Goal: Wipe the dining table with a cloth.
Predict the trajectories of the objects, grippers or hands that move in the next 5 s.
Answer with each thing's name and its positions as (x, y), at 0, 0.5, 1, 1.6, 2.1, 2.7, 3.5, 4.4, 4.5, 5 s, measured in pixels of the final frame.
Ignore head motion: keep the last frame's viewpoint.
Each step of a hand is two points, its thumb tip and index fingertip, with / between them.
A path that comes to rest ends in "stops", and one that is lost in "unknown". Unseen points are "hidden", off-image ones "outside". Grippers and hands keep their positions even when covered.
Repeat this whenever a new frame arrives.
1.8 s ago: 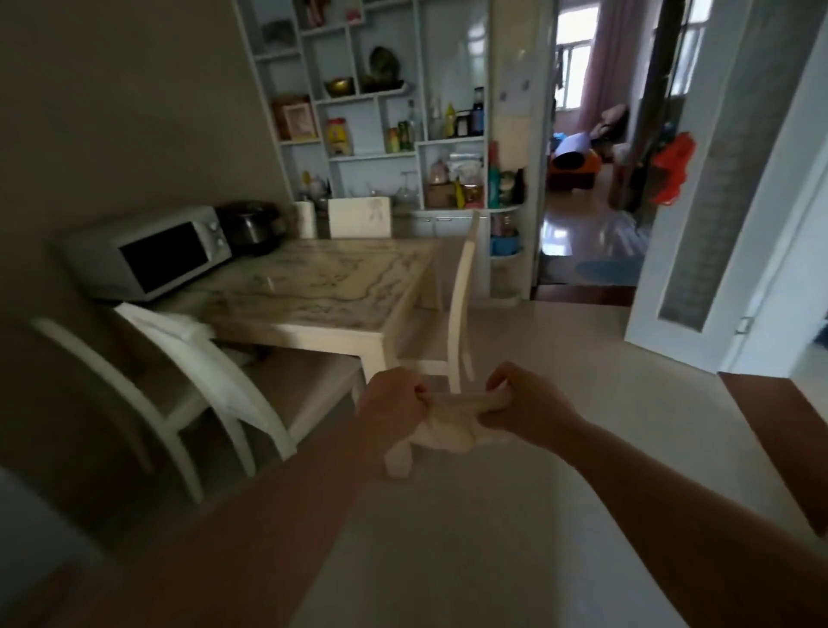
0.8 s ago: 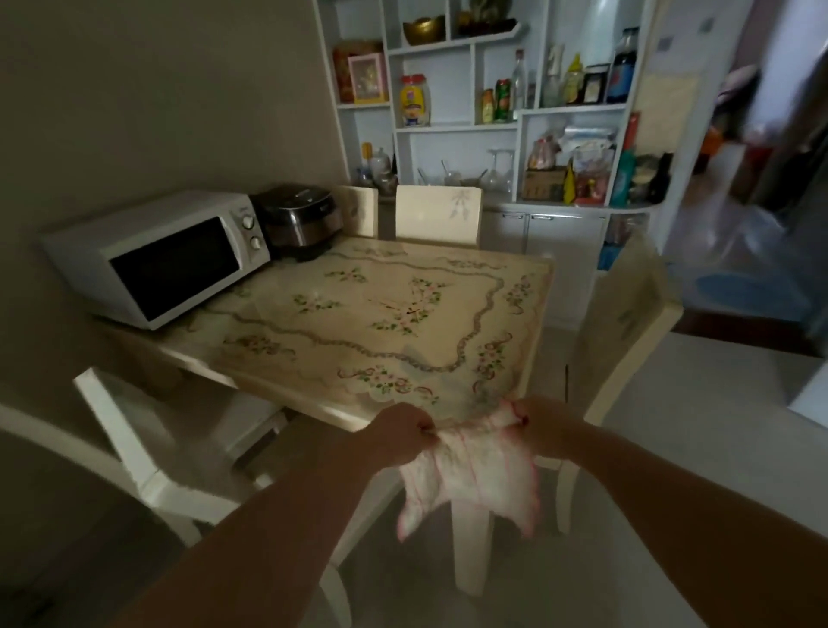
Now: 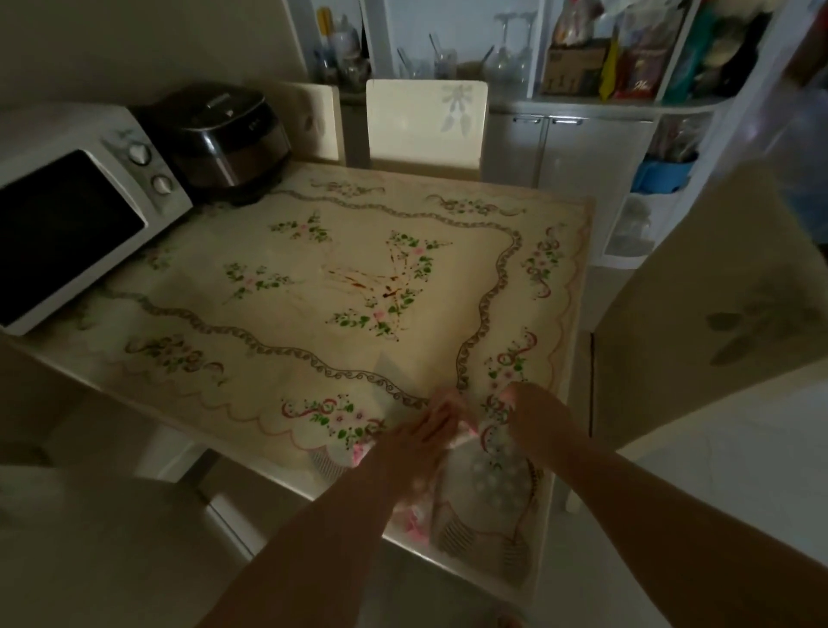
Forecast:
pink and white cleaning cloth: (420, 466) (341, 413) (281, 347) (376, 339) (289, 397) (232, 340) (338, 279) (436, 348) (425, 361) (302, 357)
left hand: (441, 456)/(461, 413) (352, 402)/(327, 370) (297, 337)/(264, 313) (394, 335)/(382, 299) (312, 380)/(267, 352) (247, 313)/(204, 304) (356, 273)/(346, 245) (463, 363)/(456, 314) (452, 374)/(442, 325) (325, 349)/(299, 319)
right hand: (514, 413)/(502, 391) (410, 399)/(439, 351) (413, 400)/(463, 323) (410, 402)/(458, 324) (387, 390)/(429, 318) (316, 320)/(306, 308) (450, 310)/(449, 280) (510, 351)/(506, 315) (495, 351)/(485, 315) (399, 331)/(388, 305)

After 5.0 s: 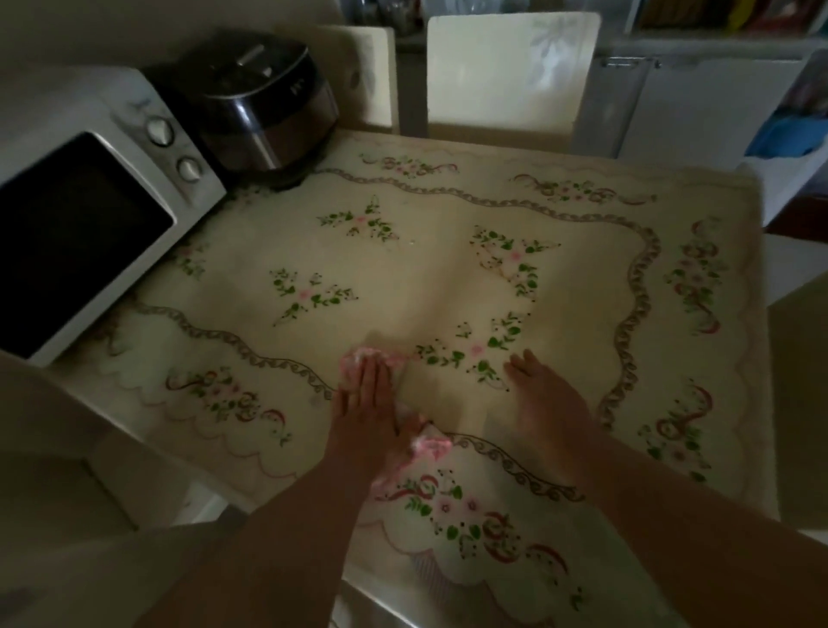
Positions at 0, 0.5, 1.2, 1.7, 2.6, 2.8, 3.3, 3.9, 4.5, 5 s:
pink and white cleaning cloth: (391, 417) (270, 382) (418, 355) (601, 434) (407, 424) (327, 433) (221, 384) (217, 305) (347, 250) (299, 258)
left hand: (426, 414)/(379, 357) (296, 360)/(251, 335) (442, 354)/(423, 307) (632, 447)/(615, 380) (439, 439)/(416, 392) (368, 439)/(340, 397) (272, 387)/(234, 357) (252, 304)/(221, 285) (373, 256)/(358, 228) (319, 257)/(299, 236)
right hand: (524, 389)/(502, 347) (405, 341)/(383, 303) (584, 371)/(571, 323) (756, 469)/(734, 415) (568, 454)/(527, 397) (497, 431)/(460, 385) (357, 361)/(337, 322) (382, 355)/(363, 327) (404, 301)/(410, 280) (368, 286)/(408, 245)

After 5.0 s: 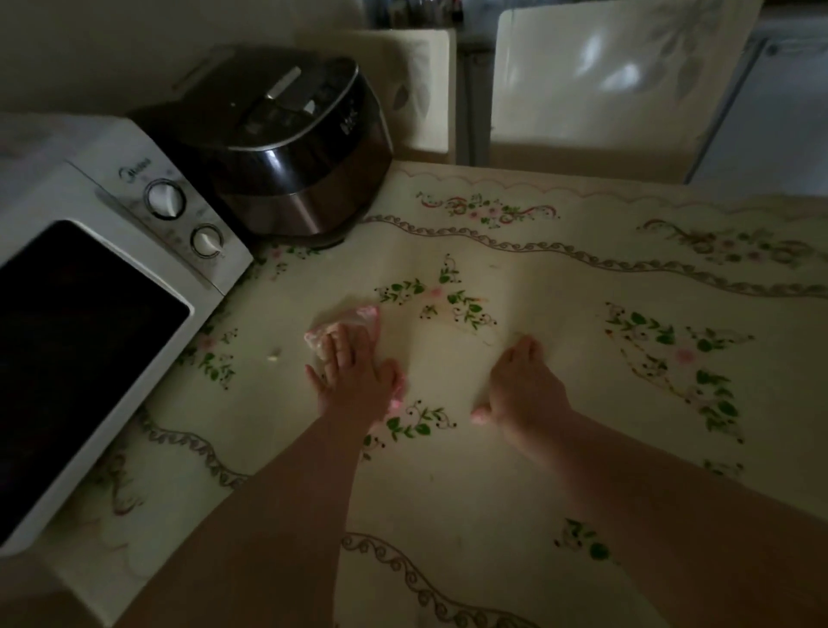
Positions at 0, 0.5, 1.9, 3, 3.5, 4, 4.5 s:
pink and white cleaning cloth: (357, 357) (413, 303) (246, 415) (587, 378) (784, 555) outside outside
left hand: (385, 355)/(354, 323) (442, 315)/(419, 269) (287, 395)/(237, 383) (642, 400)/(580, 337) outside/(791, 487) outside outside
right hand: (467, 409)/(515, 341) (479, 414)/(516, 337) (390, 456)/(417, 374) outside/(797, 449) outside outside outside

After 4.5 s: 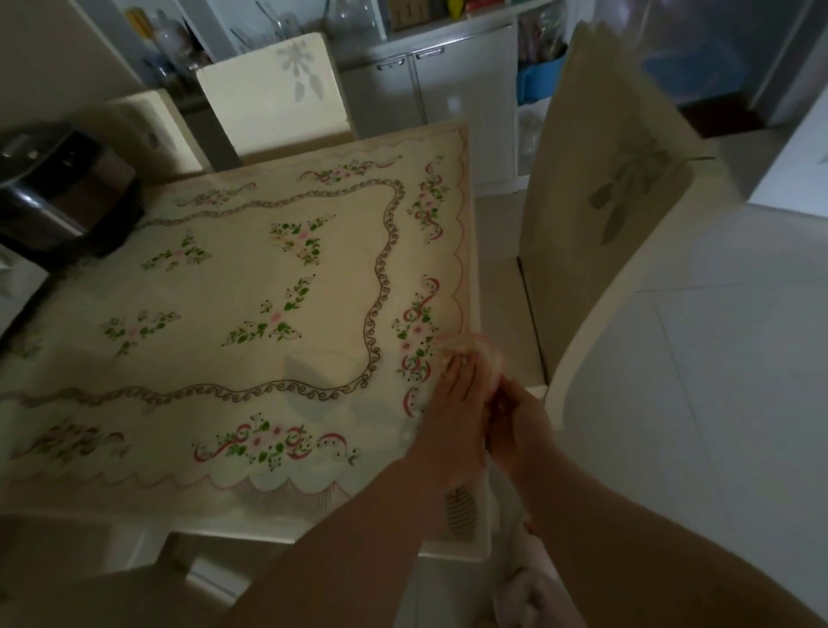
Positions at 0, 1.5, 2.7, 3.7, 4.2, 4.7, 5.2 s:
pink and white cleaning cloth: (471, 382) (410, 319) (413, 187) (314, 235) (277, 207) (356, 168) (367, 176)
left hand: (488, 412)/(480, 353) (440, 260)/(386, 293) (411, 172)/(391, 202) (299, 243)/(298, 274) (284, 207)/(259, 224) (367, 160)/(342, 173) (366, 176)/(351, 196)
right hand: (497, 375)/(476, 370) (485, 152)/(485, 151) (409, 80)/(416, 82) (276, 186)/(288, 190) (274, 176)/(277, 170) (319, 151)/(324, 153) (314, 150)/(318, 164)

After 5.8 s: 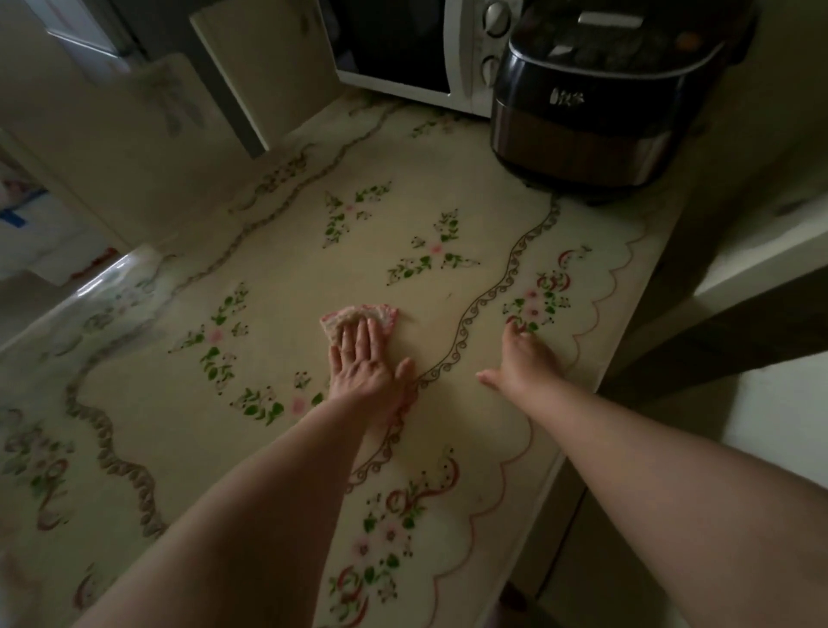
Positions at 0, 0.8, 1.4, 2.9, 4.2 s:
pink and white cleaning cloth: (366, 350) (493, 306) (354, 574) hidden hidden
left hand: (408, 354)/(369, 314) (518, 321)/(501, 274) (408, 617)/(364, 517) unknown
right hand: (477, 369)/(515, 314) (575, 344)/(584, 326) (451, 522)/(458, 488) unknown

